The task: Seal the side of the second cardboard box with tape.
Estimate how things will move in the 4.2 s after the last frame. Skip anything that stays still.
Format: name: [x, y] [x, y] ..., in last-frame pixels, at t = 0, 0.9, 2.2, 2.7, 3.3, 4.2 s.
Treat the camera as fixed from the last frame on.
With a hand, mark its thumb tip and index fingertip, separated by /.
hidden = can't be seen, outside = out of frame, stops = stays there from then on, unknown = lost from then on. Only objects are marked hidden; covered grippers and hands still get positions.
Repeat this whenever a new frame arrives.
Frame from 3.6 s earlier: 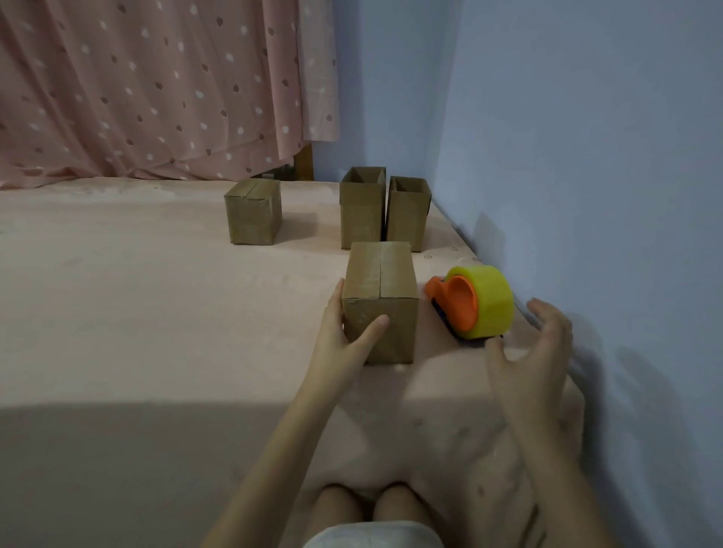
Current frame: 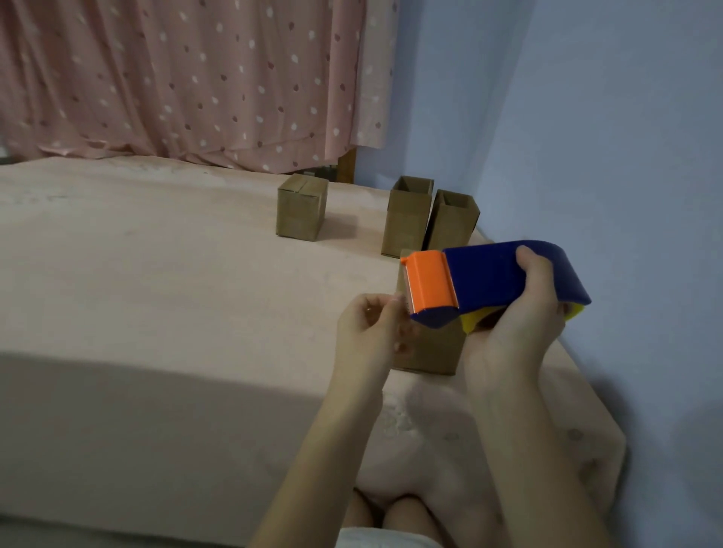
blue and orange tape dispenser with yellow roll: [497, 282] [525, 276] [544, 276] [531, 257] [512, 249] [502, 245]
left hand: [397, 296]/[405, 300] [391, 287]/[393, 298] [386, 288]/[388, 304] [384, 272]/[382, 296] [375, 282]/[376, 304] [387, 290]/[388, 315]
right hand: [510, 253]/[529, 259] [521, 238]/[571, 247] [544, 251]/[601, 263] [486, 225]/[537, 213] [459, 221]/[506, 207] [443, 224]/[485, 207]

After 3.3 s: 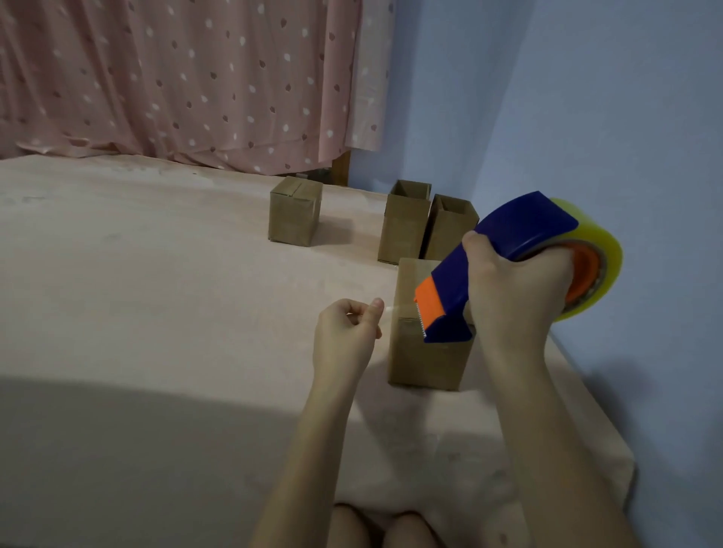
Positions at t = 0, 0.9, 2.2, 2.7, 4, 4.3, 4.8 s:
blue and orange tape dispenser with yellow roll: [523, 262] [511, 258] [509, 260] [514, 262] [622, 274] [599, 297] [588, 309]
left hand: [375, 294]/[375, 318] [387, 302]/[388, 329] [394, 308]/[393, 341] [417, 331]/[419, 300] [432, 349]/[412, 326] [438, 343]/[413, 326] [499, 368]/[470, 323]
right hand: [467, 233]/[517, 218] [449, 236]/[494, 218] [451, 235]/[494, 216] [459, 234]/[496, 220] [571, 240]/[596, 239] [559, 266]/[589, 265] [554, 273]/[591, 275]

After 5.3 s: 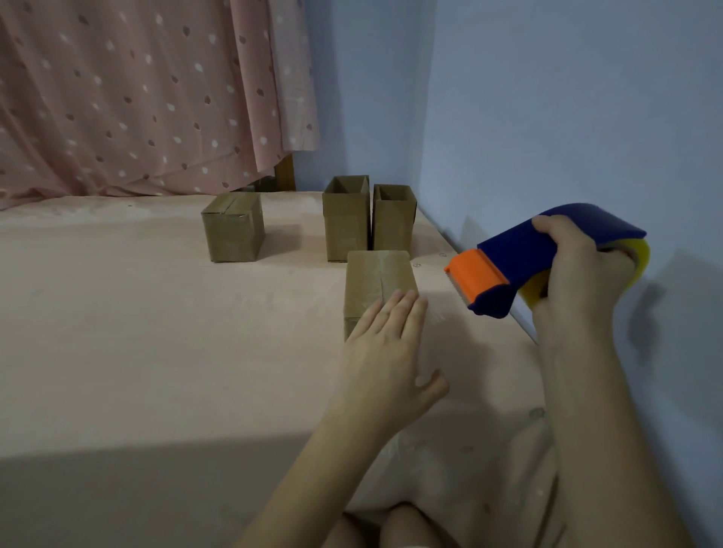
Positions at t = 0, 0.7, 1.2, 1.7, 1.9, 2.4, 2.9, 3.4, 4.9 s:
blue and orange tape dispenser with yellow roll: [549, 255] [530, 270] [520, 314] [531, 294] [531, 293] [560, 286] [499, 299] [468, 319] [471, 317]
left hand: [442, 374]/[415, 308] [449, 357]/[433, 286] [448, 347]/[420, 271] [443, 278]/[418, 279] [517, 262]/[504, 253] [519, 301]/[523, 273] [491, 347]/[489, 318] [461, 366]/[465, 330] [361, 292]/[375, 292]
right hand: [532, 220]/[567, 213] [490, 243]/[520, 237] [474, 290]/[491, 293] [488, 275]/[515, 266] [477, 302]/[499, 271] [502, 313]/[523, 278] [499, 350]/[503, 328] [479, 364]/[475, 344] [418, 305]/[415, 304]

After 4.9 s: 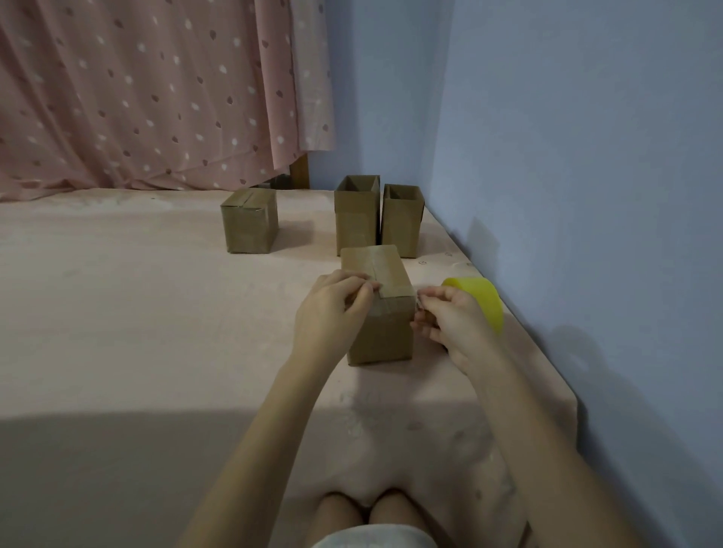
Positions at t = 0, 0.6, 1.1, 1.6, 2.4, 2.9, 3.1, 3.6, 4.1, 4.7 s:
left hand: [365, 281]/[379, 282] [366, 279]/[379, 283] [366, 279]/[378, 284] [323, 297]/[334, 272] [328, 318]/[330, 291] [327, 330]/[332, 297] [332, 336]/[332, 304] [340, 319]/[338, 302] [346, 312]/[341, 303] [345, 310]/[341, 301]
right hand: [419, 296]/[417, 295] [411, 292]/[410, 296] [399, 283]/[411, 287] [430, 296]/[415, 289] [413, 315]/[410, 292] [413, 339]/[408, 301] [416, 332]/[408, 303] [412, 311]/[409, 295] [402, 309]/[409, 296] [412, 328]/[411, 311]

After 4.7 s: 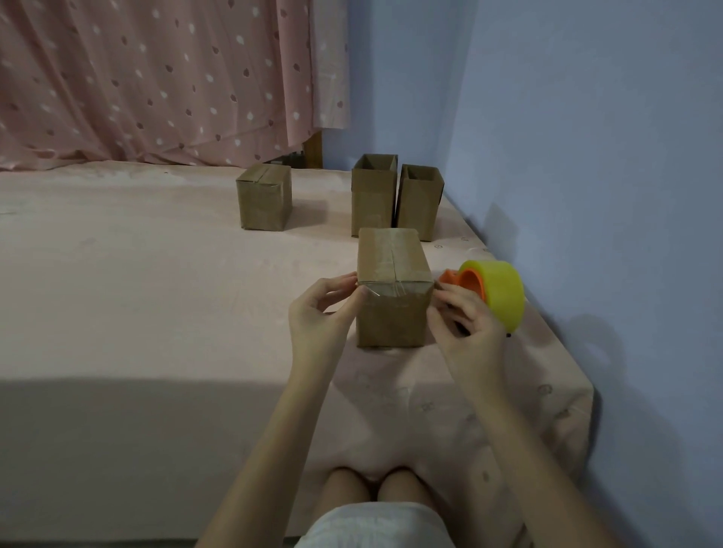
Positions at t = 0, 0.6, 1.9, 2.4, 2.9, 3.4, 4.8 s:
small closed cardboard box: [393, 287] [392, 286] [393, 285] [393, 286] [392, 287] [393, 287] [306, 242]
left hand: [364, 287]/[360, 278] [364, 286]/[360, 277] [381, 287]/[369, 272] [385, 294]/[364, 276] [377, 286]/[369, 274] [352, 270]/[368, 261] [301, 262]/[284, 236]
right hand: [430, 308]/[431, 291] [428, 314]/[426, 307] [404, 290]/[403, 271] [406, 293]/[405, 269] [419, 286]/[409, 265] [427, 288]/[409, 261] [308, 268]/[332, 231]

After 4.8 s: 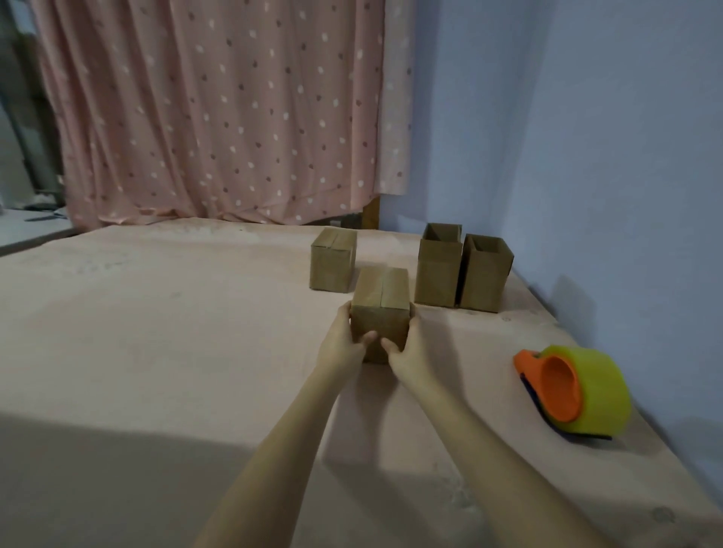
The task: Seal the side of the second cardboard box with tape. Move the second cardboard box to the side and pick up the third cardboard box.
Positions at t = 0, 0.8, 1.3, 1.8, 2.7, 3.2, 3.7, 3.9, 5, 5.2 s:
small closed cardboard box: [381, 313] [380, 266] stops
larger open cardboard box: [438, 266] [438, 266] [438, 266] [438, 266] [442, 262] [445, 273] [463, 298] [450, 310] [472, 393] [472, 391]
left hand: [373, 332]/[358, 304] [370, 283]/[362, 279] [369, 282]/[364, 276] [375, 284]/[375, 290] [426, 278]/[420, 268] [424, 287]/[419, 280] [423, 306]/[410, 300] [420, 309]/[394, 292] [399, 316]/[421, 312] [417, 327]/[431, 328]
right hand: [380, 338]/[404, 302] [382, 286]/[402, 266] [384, 278]/[400, 262] [405, 290]/[419, 286] [441, 294]/[459, 281] [437, 302]/[471, 286] [435, 325]/[496, 308] [462, 347]/[501, 313] [499, 408]/[539, 318] [497, 413]/[534, 323]

